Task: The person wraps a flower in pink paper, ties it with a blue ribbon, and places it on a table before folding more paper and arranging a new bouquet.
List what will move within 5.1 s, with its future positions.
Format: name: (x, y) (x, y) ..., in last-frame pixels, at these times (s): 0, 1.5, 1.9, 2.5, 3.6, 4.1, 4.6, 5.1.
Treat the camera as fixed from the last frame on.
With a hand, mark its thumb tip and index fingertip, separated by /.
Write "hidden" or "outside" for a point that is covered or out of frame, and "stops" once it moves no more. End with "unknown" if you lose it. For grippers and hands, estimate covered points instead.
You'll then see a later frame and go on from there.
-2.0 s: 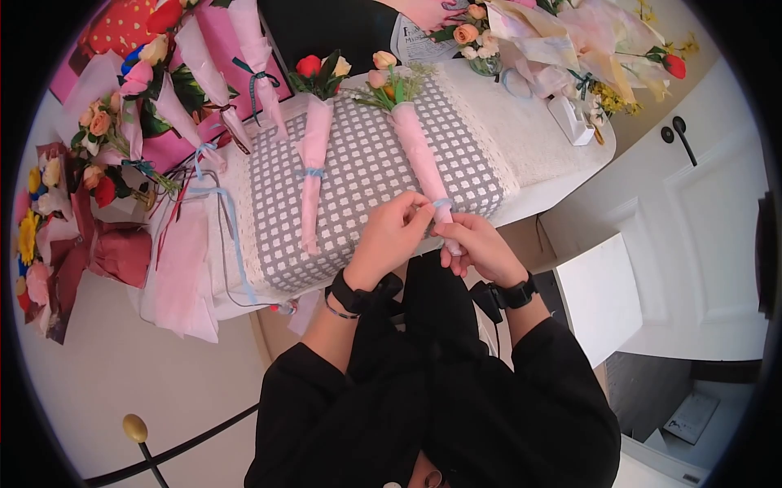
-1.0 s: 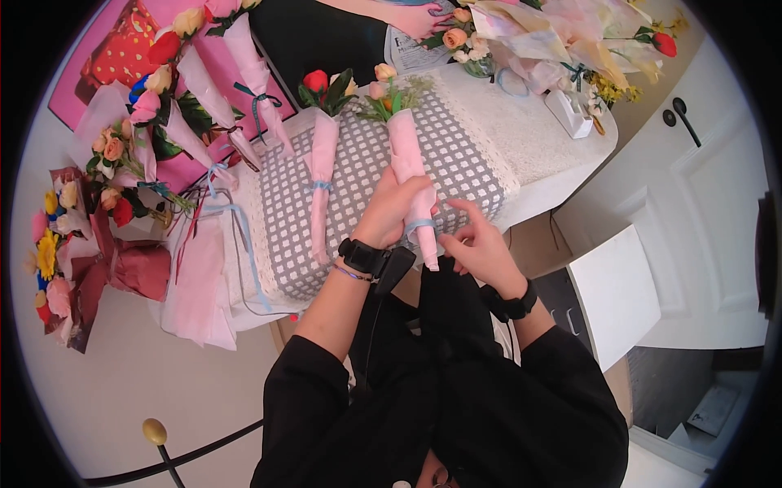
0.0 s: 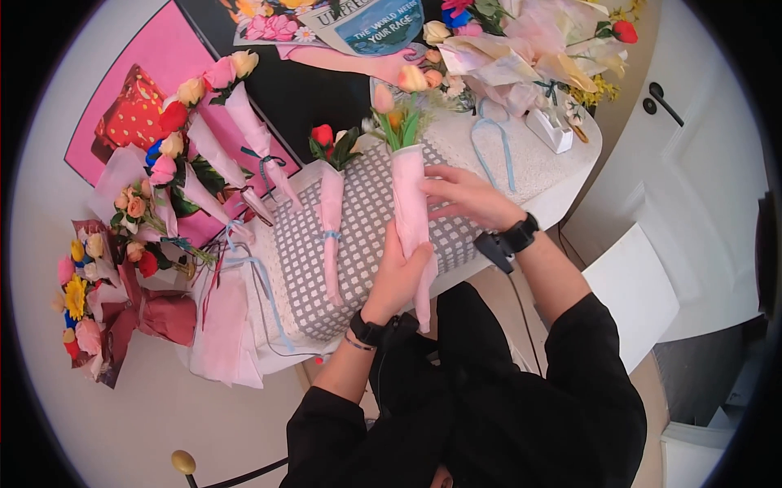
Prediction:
tulip bouquet in pink paper: (409, 195) (446, 194) (450, 221) (440, 211) (428, 238) (448, 219) (435, 207) (438, 219)
left hand: (427, 246)/(415, 218) (419, 267)/(405, 250) (448, 292)/(449, 294) (406, 257)/(413, 250) (431, 285)/(430, 264) (441, 334)/(440, 311) (411, 254)/(400, 239) (403, 235)/(405, 227)
right hand: (423, 183)/(415, 178) (412, 208)/(410, 196) (429, 250)/(395, 219) (428, 177)/(423, 171) (413, 254)/(403, 243) (427, 223)/(420, 217) (418, 209)/(415, 212) (438, 231)/(424, 213)

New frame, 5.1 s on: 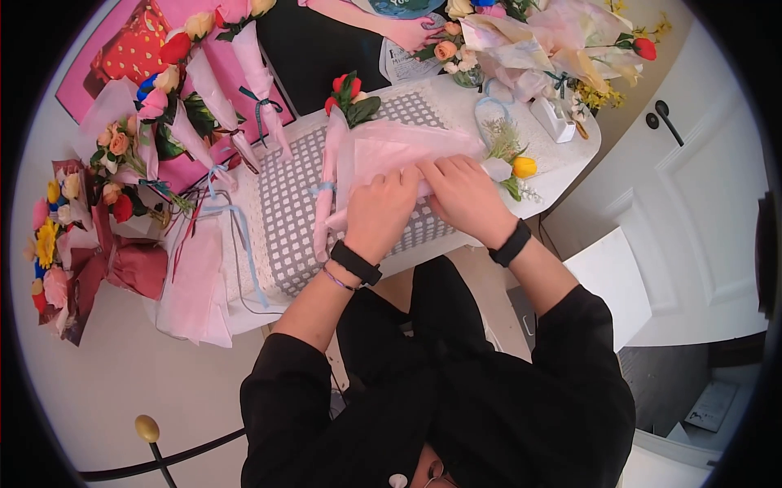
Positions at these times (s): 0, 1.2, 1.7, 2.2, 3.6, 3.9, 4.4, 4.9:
tulip bouquet in pink paper: (440, 179) (414, 196) (421, 191) (428, 174) (432, 165) (431, 169) (432, 169) (434, 163)
left hand: (401, 192)/(405, 183) (390, 205)/(387, 197) (386, 206)/(387, 196) (387, 202)/(380, 194) (395, 193)/(383, 192) (388, 199)/(375, 192) (398, 194)/(390, 184) (405, 195)/(392, 184)
right hand: (438, 192)/(427, 172) (481, 322)/(482, 319) (422, 193)/(416, 185) (431, 177)/(426, 168) (413, 175)/(407, 168) (417, 186)/(412, 173) (431, 168)/(423, 158) (439, 159)/(434, 152)

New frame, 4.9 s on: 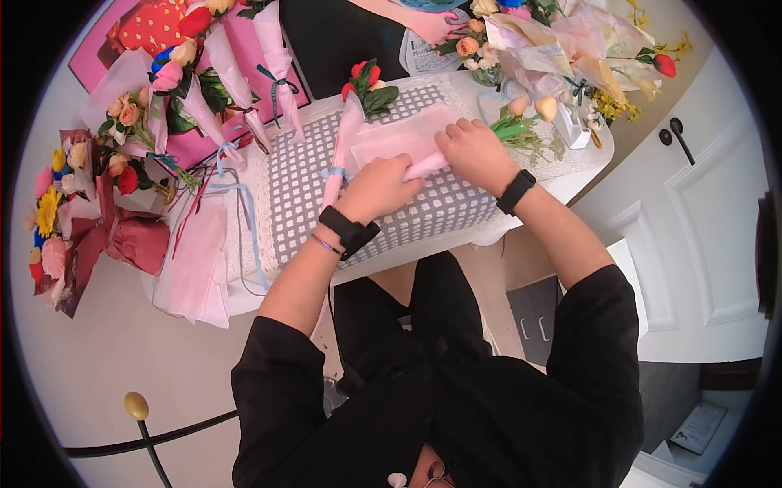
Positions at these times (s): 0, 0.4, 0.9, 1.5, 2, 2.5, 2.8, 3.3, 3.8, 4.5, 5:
tulip bouquet in pink paper: (450, 156) (453, 151) (450, 164) (443, 159) (439, 164) (447, 164) (445, 149) (456, 147) (440, 150) (426, 146) (427, 129)
left hand: (418, 186)/(406, 174) (411, 170)/(403, 162) (391, 175)/(396, 172) (410, 191)/(394, 180) (390, 175)/(383, 172) (401, 181)/(386, 175) (408, 175)/(390, 177) (408, 182)/(396, 176) (403, 176)/(387, 173) (391, 178)/(375, 174) (391, 177)/(380, 174)
right hand: (454, 153)/(450, 145) (449, 150)/(446, 146) (437, 173)/(435, 163) (430, 164)/(433, 159) (429, 172)/(429, 163) (428, 181)/(429, 166) (425, 154)/(425, 144) (426, 169)/(427, 161) (419, 176)/(418, 167) (386, 169)/(390, 157) (392, 161)/(392, 153)

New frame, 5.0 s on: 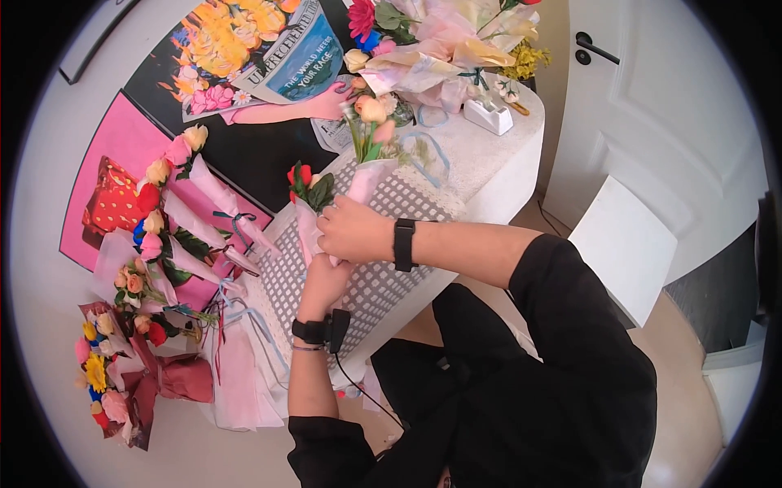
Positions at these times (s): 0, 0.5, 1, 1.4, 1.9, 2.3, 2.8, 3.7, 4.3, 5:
tulip bouquet in pink paper: (356, 205) (372, 198) (379, 221) (378, 208) (375, 212) (374, 215) (360, 206) (359, 212) (366, 244) (366, 248)
left hand: (348, 258)/(342, 258) (357, 256)/(346, 259) (355, 279)/(347, 285) (357, 266)/(352, 266) (367, 267)/(362, 270) (373, 275)/(371, 282) (365, 273)/(364, 278) (370, 264)/(363, 264) (386, 279)/(389, 293) (386, 286)/(388, 298)
right hand: (340, 247)/(337, 241) (363, 247)/(361, 238) (382, 234)/(379, 220) (357, 247)/(350, 240) (366, 260)/(364, 251) (361, 261)/(361, 252) (347, 256)/(343, 244) (352, 249)/(356, 246) (399, 219)/(382, 211) (434, 165)/(446, 159)

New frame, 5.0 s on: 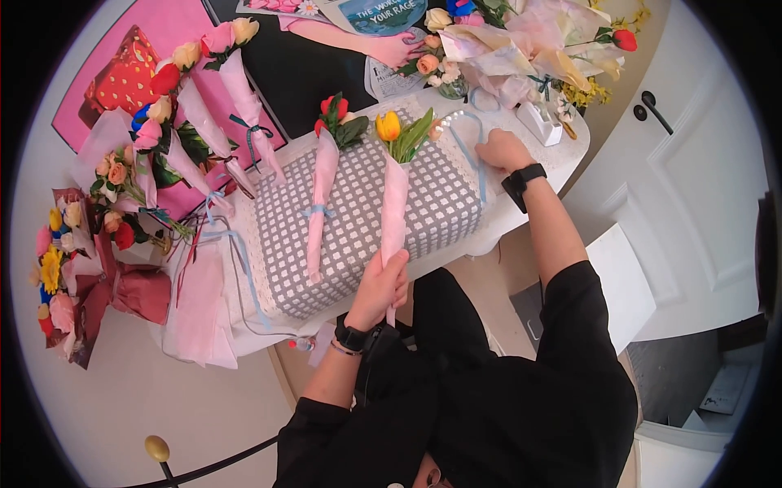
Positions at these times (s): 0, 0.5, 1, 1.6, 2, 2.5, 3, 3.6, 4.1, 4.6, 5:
tulip bouquet in pink paper: (395, 204) (326, 194) (329, 181) (434, 170) (432, 174) (458, 184) (450, 183) (433, 169) (430, 167) (418, 170) (416, 168)
light blue ribbon: (477, 137) (423, 166) (414, 194) (416, 211) (450, 212) (400, 235) (406, 222) (404, 215) (400, 216) (394, 216) (392, 218)
left hand: (403, 250)/(400, 264) (348, 245)/(354, 263) (352, 232)/(357, 256) (452, 207)/(451, 217) (444, 214)/(436, 213) (457, 231)/(451, 221) (448, 227)/(442, 211) (434, 219)/(428, 198) (433, 221)/(427, 202) (422, 218)/(417, 205) (419, 218)/(415, 203)
right hand: (480, 148)/(491, 147) (414, 157)/(417, 160) (435, 186)/(445, 188) (470, 181)/(475, 190) (465, 216)/(469, 228) (396, 196)/(400, 208) (464, 218)/(450, 214) (434, 208)/(424, 203) (394, 245)/(388, 235) (424, 237)/(422, 241) (431, 207)/(425, 212)

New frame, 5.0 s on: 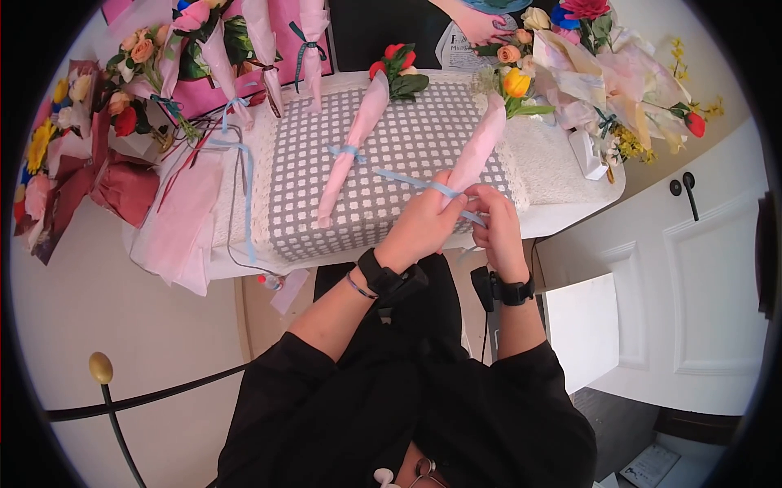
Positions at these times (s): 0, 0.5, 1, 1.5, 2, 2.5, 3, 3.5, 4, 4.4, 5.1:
light blue ribbon: (442, 189) (449, 185) (458, 180) (437, 182) (433, 186) (487, 170) (498, 184) (519, 179) (495, 214) (495, 193) (503, 186)
left hand: (464, 200)/(462, 182) (462, 212)/(447, 166) (439, 173)/(443, 161) (398, 170)/(398, 166) (377, 174)/(377, 168) (519, 149)/(523, 141) (462, 182)/(472, 175) (502, 173)/(499, 181) (492, 188)/(490, 190) (481, 198)/(482, 194) (488, 187)/(487, 189)
right hand: (477, 193)/(468, 195) (466, 178)/(459, 182) (469, 167)/(464, 171) (457, 164)/(472, 164) (465, 168)/(481, 155) (463, 162)/(465, 157) (467, 173)/(469, 168) (491, 177)/(482, 167) (512, 226)/(510, 236) (525, 172)/(511, 178) (506, 206)/(514, 181)

